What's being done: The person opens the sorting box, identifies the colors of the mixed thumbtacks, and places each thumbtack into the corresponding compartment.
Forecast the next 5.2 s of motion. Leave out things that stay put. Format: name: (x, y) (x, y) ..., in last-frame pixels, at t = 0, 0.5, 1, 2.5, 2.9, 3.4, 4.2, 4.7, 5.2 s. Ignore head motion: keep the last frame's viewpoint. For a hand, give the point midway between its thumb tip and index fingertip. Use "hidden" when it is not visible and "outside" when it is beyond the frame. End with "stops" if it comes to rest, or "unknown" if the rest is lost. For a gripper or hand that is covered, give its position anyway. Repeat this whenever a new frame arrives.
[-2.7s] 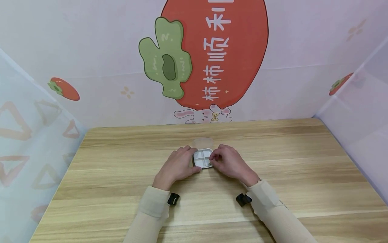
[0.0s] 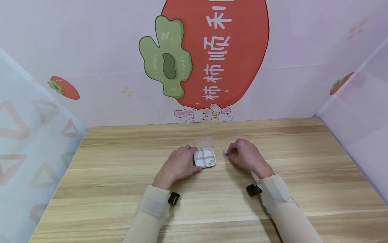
purple thumbtack: (227, 155) (227, 155) (227, 155) (228, 154) (228, 154) (227, 154) (223, 154) (218, 154) (216, 154)
right hand: (227, 156) (225, 157) (225, 157) (228, 157) (228, 158) (227, 156) (222, 156) (217, 155) (214, 156)

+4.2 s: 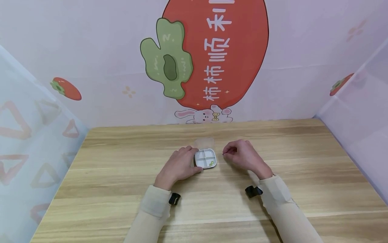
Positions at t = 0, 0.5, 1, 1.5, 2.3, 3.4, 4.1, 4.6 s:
purple thumbtack: (223, 155) (218, 154) (216, 155) stops
right hand: (222, 156) (217, 155) (214, 156) (212, 156) stops

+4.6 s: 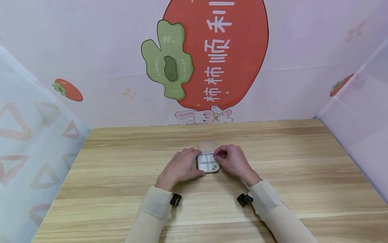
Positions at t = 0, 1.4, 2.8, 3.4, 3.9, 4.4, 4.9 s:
right hand: (211, 158) (211, 158) (227, 154) (230, 155) stops

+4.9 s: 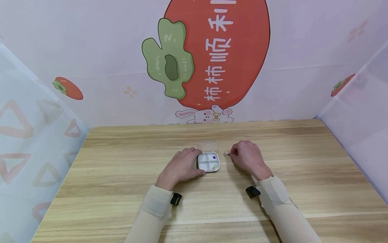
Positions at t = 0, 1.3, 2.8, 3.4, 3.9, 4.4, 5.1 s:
small silvery thumbtack: (229, 155) (225, 153) (218, 150) stops
right hand: (229, 156) (223, 156) (216, 151) stops

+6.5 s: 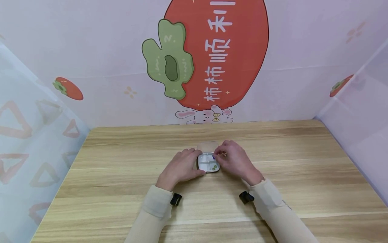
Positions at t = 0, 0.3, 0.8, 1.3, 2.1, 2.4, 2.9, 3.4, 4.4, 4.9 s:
right hand: (212, 157) (212, 158) (212, 158) (212, 158) (212, 158) (212, 158) (214, 156) (220, 154) (226, 155) (227, 156)

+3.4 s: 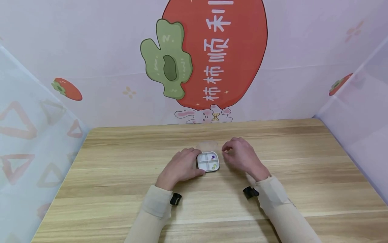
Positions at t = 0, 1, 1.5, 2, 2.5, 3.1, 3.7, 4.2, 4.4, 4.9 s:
small pale metallic thumbtack: hidden (227, 154) (227, 154) (227, 154) (227, 153) (226, 153) (224, 153) (222, 153) (221, 153) (217, 154)

